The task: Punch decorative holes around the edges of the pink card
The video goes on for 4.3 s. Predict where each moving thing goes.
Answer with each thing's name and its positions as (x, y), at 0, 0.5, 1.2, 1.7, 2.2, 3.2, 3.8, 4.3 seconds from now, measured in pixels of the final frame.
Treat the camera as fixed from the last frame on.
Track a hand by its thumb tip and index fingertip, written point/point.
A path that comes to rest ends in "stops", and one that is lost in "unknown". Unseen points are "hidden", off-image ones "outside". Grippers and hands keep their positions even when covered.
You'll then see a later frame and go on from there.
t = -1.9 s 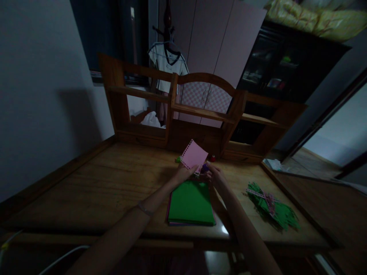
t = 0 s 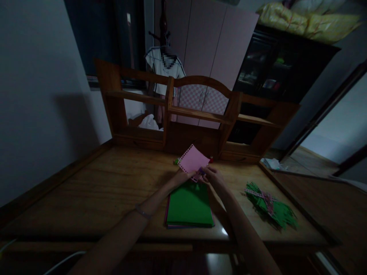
purple craft punch: (201, 172) (201, 172) (202, 172) (202, 169) (208, 167) (211, 167) hidden hidden
left hand: (196, 171)/(198, 165) (197, 171)/(200, 166) (199, 169)/(200, 162) (196, 164)/(194, 160) (195, 164)/(193, 160) (195, 163)/(193, 160) (195, 164)/(193, 160) (197, 166)/(194, 159)
right hand: (203, 168)/(202, 172) (203, 168)/(202, 171) (202, 168)/(202, 170) (205, 166)/(202, 168) (213, 161)/(206, 167) (215, 161)/(206, 169) unknown

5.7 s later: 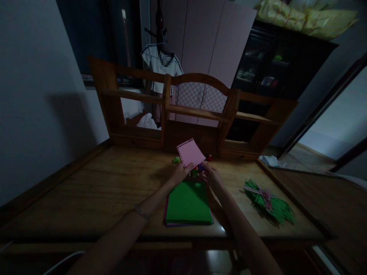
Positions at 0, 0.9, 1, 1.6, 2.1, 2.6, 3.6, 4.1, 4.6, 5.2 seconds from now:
pink card: (190, 154) (194, 155) (194, 156) (197, 157) stops

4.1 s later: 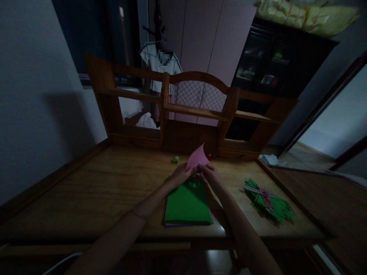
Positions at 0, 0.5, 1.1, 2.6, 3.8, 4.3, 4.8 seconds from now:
pink card: (198, 158) (198, 158) (197, 158) (194, 155) (189, 152) stops
left hand: (196, 166)/(199, 166) (196, 166)/(198, 166) (196, 166)/(198, 167) (193, 163)/(195, 163) (189, 160)/(190, 164) (189, 160)/(190, 166) unknown

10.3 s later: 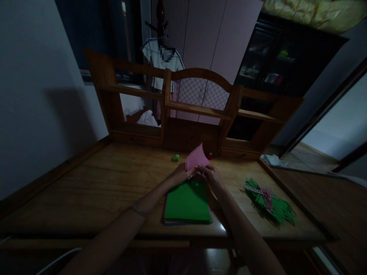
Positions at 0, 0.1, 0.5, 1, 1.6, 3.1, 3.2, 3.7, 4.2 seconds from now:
purple craft punch: (199, 170) (199, 170) (200, 168) (205, 164) stops
left hand: (198, 167)/(200, 166) (198, 167)/(199, 165) (197, 165)/(199, 163) (195, 163)/(196, 159) stops
right hand: (200, 165)/(199, 168) (200, 165)/(199, 168) (201, 164)/(200, 168) (209, 158)/(204, 163) stops

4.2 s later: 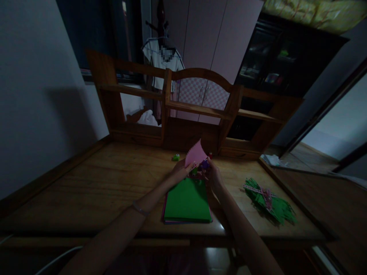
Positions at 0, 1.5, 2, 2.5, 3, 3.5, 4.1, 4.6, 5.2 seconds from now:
left hand: (195, 163)/(196, 159) (196, 163)/(197, 161) (196, 164)/(197, 161) (196, 163)/(196, 160) (195, 163)/(196, 159) (195, 163)/(195, 160) (195, 163)/(196, 160) (189, 157)/(188, 163) (190, 158)/(189, 165)

